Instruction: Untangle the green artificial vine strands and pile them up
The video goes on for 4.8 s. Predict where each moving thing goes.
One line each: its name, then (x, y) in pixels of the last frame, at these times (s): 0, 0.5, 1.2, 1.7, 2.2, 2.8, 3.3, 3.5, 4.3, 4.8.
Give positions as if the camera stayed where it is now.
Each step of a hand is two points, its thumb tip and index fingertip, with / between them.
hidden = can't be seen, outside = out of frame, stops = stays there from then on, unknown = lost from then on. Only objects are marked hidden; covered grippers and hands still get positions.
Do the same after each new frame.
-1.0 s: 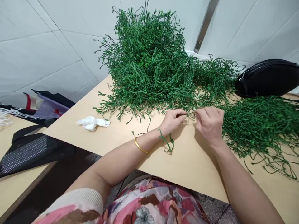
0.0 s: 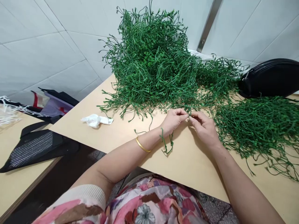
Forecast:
knotted green vine strands: (168, 143) (168, 143) (173, 144) (174, 144) (172, 142) (166, 145) (171, 138) (177, 140) (238, 192) hidden
left hand: (190, 116)/(187, 118) (192, 116)/(188, 118) (187, 111)/(183, 114) (192, 115)/(185, 117) (189, 120)/(186, 122) (192, 129)/(188, 131) (186, 107)/(181, 111) (187, 105)/(184, 109) (177, 102)/(176, 107) (188, 111)/(188, 112)
right hand: (190, 118)/(188, 117) (191, 114)/(190, 114) (183, 122)/(185, 130) (239, 112)/(239, 112) (195, 120)/(187, 113) (192, 125)/(193, 132) (239, 113)/(237, 114) (229, 125)/(224, 120) (252, 196)/(234, 182) (232, 163)/(217, 153)

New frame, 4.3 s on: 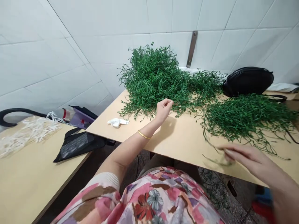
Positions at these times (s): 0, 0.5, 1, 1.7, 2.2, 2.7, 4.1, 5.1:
small tangle of green vine strands: hidden hidden hidden (152, 97) (163, 56) (180, 110) stops
left hand: (173, 102)/(173, 106) (183, 110)/(184, 111) (166, 111)/(168, 112) (145, 91)/(145, 93) (161, 66)/(159, 71) (179, 100)/(181, 101) (181, 103)/(178, 103) (183, 108)/(181, 111)
right hand: (226, 155)/(218, 152) (211, 136)/(203, 133) (174, 100)/(171, 100) (176, 99)/(179, 92) (185, 97)/(183, 98) (180, 111)/(184, 108) (186, 112)/(184, 115) (183, 111)/(186, 117)

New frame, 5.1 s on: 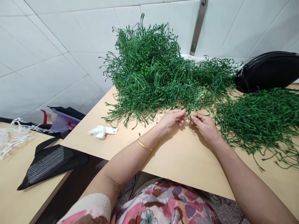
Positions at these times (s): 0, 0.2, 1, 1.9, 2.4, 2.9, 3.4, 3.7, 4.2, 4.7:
small tangle of green vine strands: (189, 114) (190, 117) (188, 121) (191, 121) (188, 115) (183, 118) (188, 123) (188, 123) (188, 119) (189, 124)
left hand: (189, 111)/(187, 115) (190, 118)/(186, 117) (185, 121)/(185, 119) (190, 120)/(189, 122) (185, 112)/(182, 117) (184, 106)/(182, 110) (184, 118)/(182, 124) (185, 119)/(186, 124) (184, 121)/(188, 121) (186, 122)/(187, 124)
right hand: (190, 116)/(193, 124) (189, 117)/(191, 123) (187, 120)/(189, 125) (192, 117)/(194, 123) (202, 110)/(199, 112) (181, 126)/(177, 121) (211, 111)/(204, 104) (191, 120)/(186, 113) (195, 122)/(187, 120) (192, 124)/(186, 120)

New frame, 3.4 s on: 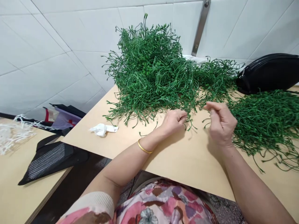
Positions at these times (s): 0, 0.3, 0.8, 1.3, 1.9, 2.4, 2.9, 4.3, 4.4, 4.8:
small tangle of green vine strands: (189, 123) (188, 123) (189, 119) (189, 124) (185, 123) (186, 125) (192, 124) (192, 121) (192, 121) (195, 124)
left hand: (184, 117)/(182, 124) (186, 119)/(186, 124) (185, 121)/(188, 121) (186, 121)/(187, 124) (192, 116)/(188, 121) (192, 119)/(190, 122) (194, 121)/(191, 125) (190, 122)/(189, 127) (189, 122)/(188, 127) (190, 123)/(191, 127)
right hand: (211, 111)/(204, 104) (191, 120)/(186, 112) (195, 122)/(188, 120) (192, 124)/(186, 120) (195, 120)/(191, 123) (197, 118)/(194, 124) (194, 117)/(195, 124) (193, 121)/(188, 120) (194, 121)/(190, 122) (198, 126)/(197, 133)

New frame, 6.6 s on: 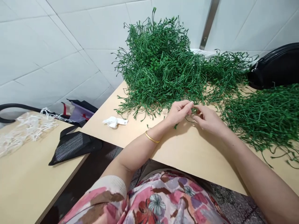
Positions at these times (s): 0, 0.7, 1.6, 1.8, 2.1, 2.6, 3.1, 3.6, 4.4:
small tangle of green vine strands: (191, 114) (187, 122) (192, 118) (193, 116) (190, 115) (191, 121) (193, 121) (194, 120) (192, 123)
left hand: (195, 101)/(193, 111) (192, 115)/(187, 116) (192, 106)/(189, 106) (190, 104)/(187, 104) (192, 107)/(189, 107) (193, 109)/(191, 111) (195, 117)/(193, 117) (195, 116)/(191, 116) (193, 119)/(188, 116)
right hand: (194, 115)/(192, 113) (208, 106)/(206, 110) (193, 116)/(195, 116) (196, 113)/(197, 112) (199, 113)/(196, 111) (193, 117)/(193, 116) (196, 115)/(197, 115) (195, 114)/(196, 109) (193, 113)/(196, 113)

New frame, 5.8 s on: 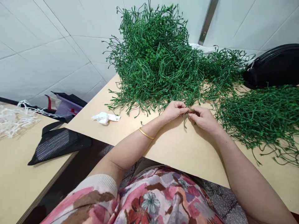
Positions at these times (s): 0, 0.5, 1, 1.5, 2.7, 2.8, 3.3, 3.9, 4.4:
small tangle of green vine strands: (188, 116) (188, 116) (189, 117) (191, 119) (185, 115) (186, 115) (199, 114) (197, 118) (194, 117)
left hand: (190, 110)/(185, 112) (188, 114)/(185, 116) (188, 115)/(185, 117) (187, 117)/(184, 118) (187, 107)/(182, 112) (187, 107)/(183, 113) (187, 105)/(183, 108) (197, 113)/(192, 117) (196, 110)/(192, 112)
right hand: (189, 115)/(192, 118) (190, 113)/(193, 115) (189, 115)/(194, 118) (190, 116)/(194, 121) (188, 117)/(188, 122) (189, 117)/(189, 122) (197, 107)/(196, 113) (196, 111)/(195, 114) (196, 113)/(195, 117)

